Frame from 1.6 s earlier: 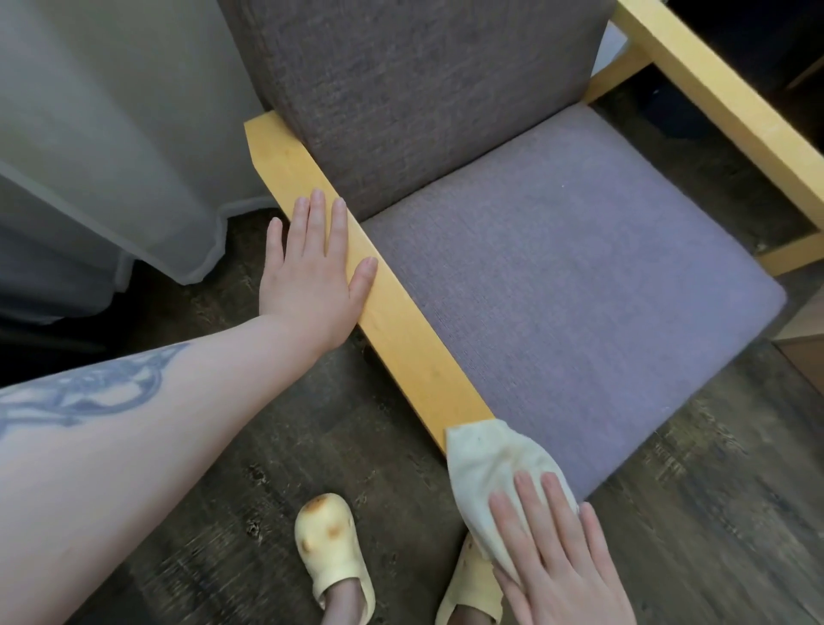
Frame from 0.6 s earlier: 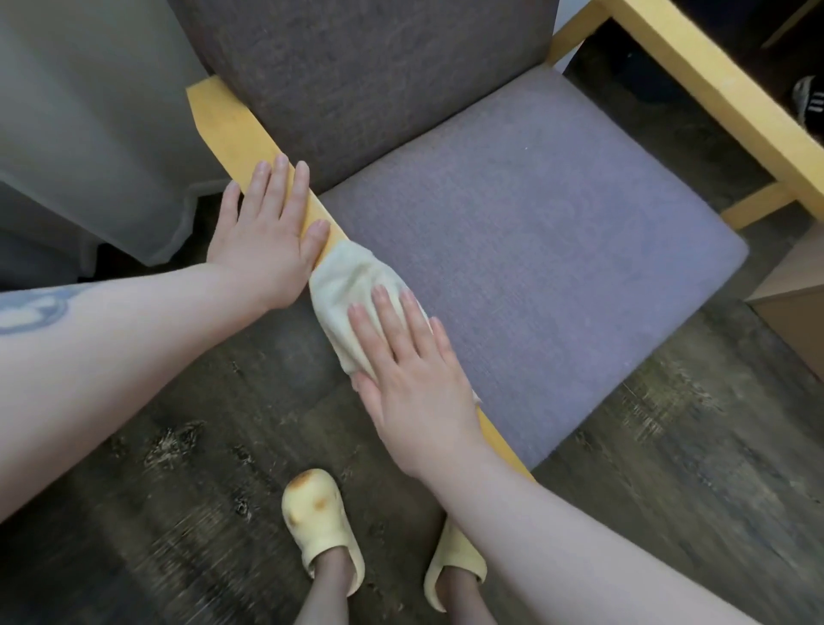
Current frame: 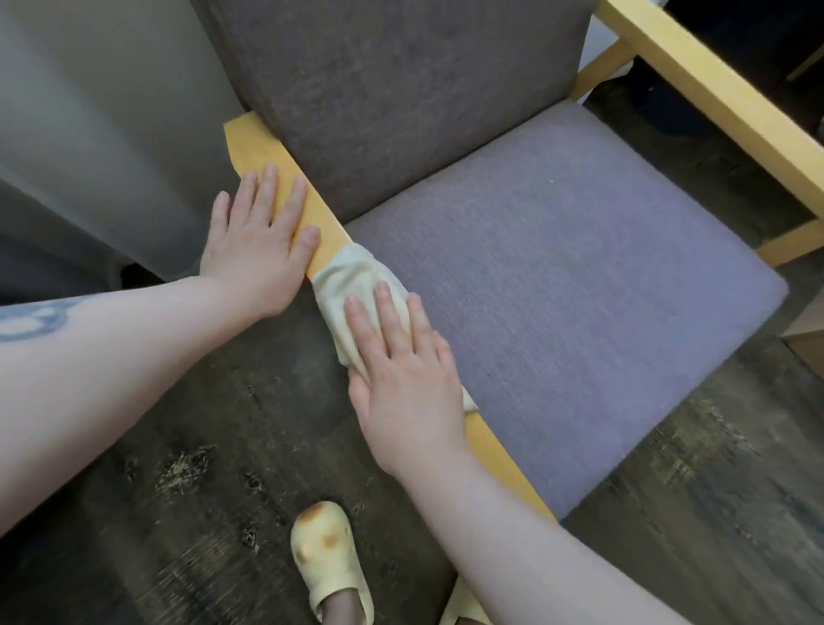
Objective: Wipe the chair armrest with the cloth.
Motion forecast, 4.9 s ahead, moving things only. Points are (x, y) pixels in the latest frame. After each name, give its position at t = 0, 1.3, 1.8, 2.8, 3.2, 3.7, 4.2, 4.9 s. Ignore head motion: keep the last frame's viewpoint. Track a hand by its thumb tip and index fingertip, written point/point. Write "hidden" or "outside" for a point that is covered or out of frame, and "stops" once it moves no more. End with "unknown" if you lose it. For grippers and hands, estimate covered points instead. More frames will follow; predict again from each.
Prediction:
pale yellow cloth: (364, 309) outside (722, 72) (690, 51) (677, 51) (654, 22) (730, 81) (817, 158)
left hand: (311, 224)/(300, 174) (670, 232)/(658, 183) (650, 250)/(627, 211) (650, 252)/(626, 212) (634, 217)/(617, 179) (630, 218)/(612, 180) (630, 216)/(614, 177) (638, 214)/(620, 176)
right hand: (357, 370)/(359, 298) outside (719, 101)/(720, 61) (684, 90)/(692, 38) (683, 90)/(685, 39) (657, 61)/(656, 12) (735, 111)/(734, 74) outside/(820, 158)

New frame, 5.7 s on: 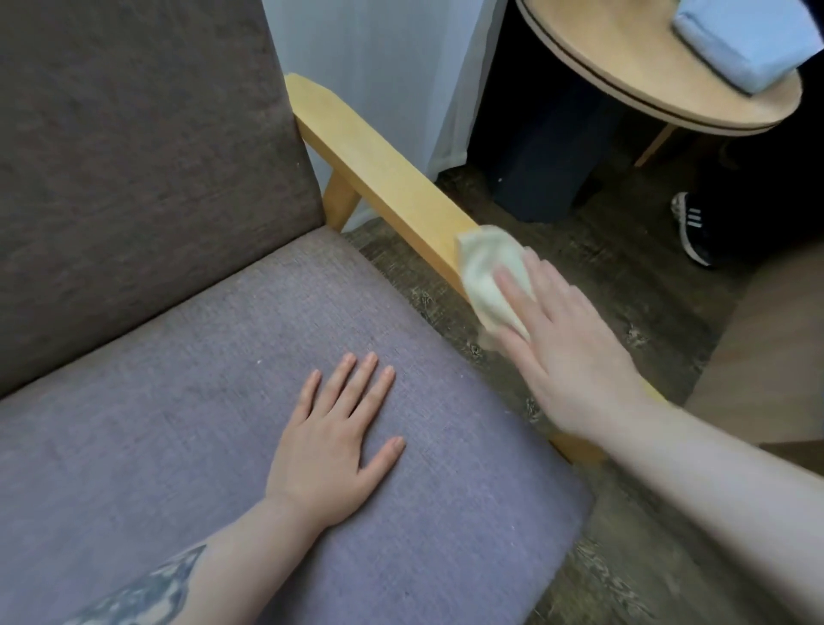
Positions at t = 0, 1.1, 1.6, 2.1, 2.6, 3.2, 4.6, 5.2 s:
pale yellow cloth: (496, 280) (513, 296) (438, 237) (407, 214) (359, 168) (454, 250) (569, 348) (427, 231)
right hand: (497, 318)/(498, 261) (519, 342)/(515, 283) (452, 282)/(443, 224) (425, 262)/(414, 205) (379, 208)/(367, 155) (469, 305)/(463, 244) (574, 407)/(569, 341) (440, 274)/(431, 220)

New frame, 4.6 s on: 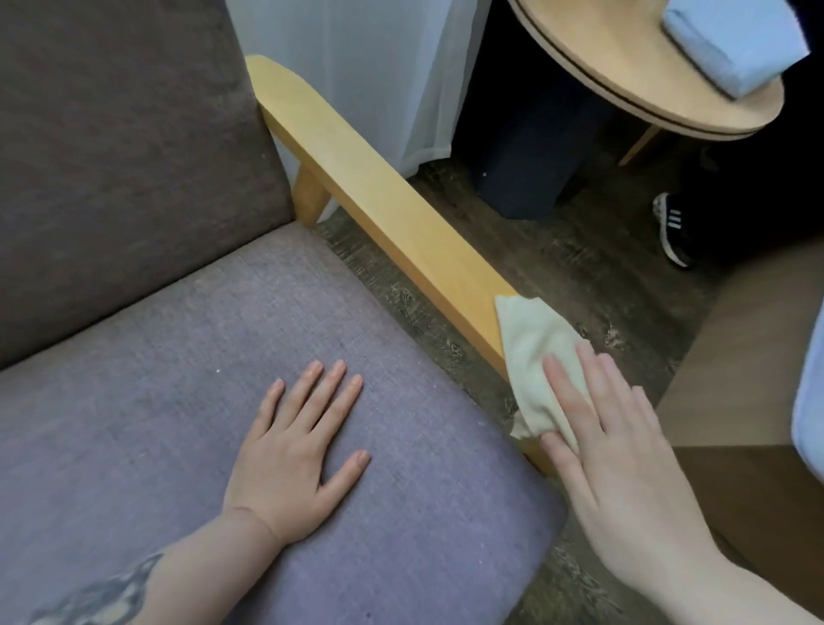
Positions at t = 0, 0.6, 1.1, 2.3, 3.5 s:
pale yellow cloth: (543, 365) (397, 236) (405, 237) (536, 355) hidden
right hand: (546, 428)/(543, 357) (410, 283)/(402, 223) (412, 282)/(408, 228) (544, 413)/(545, 349) unknown

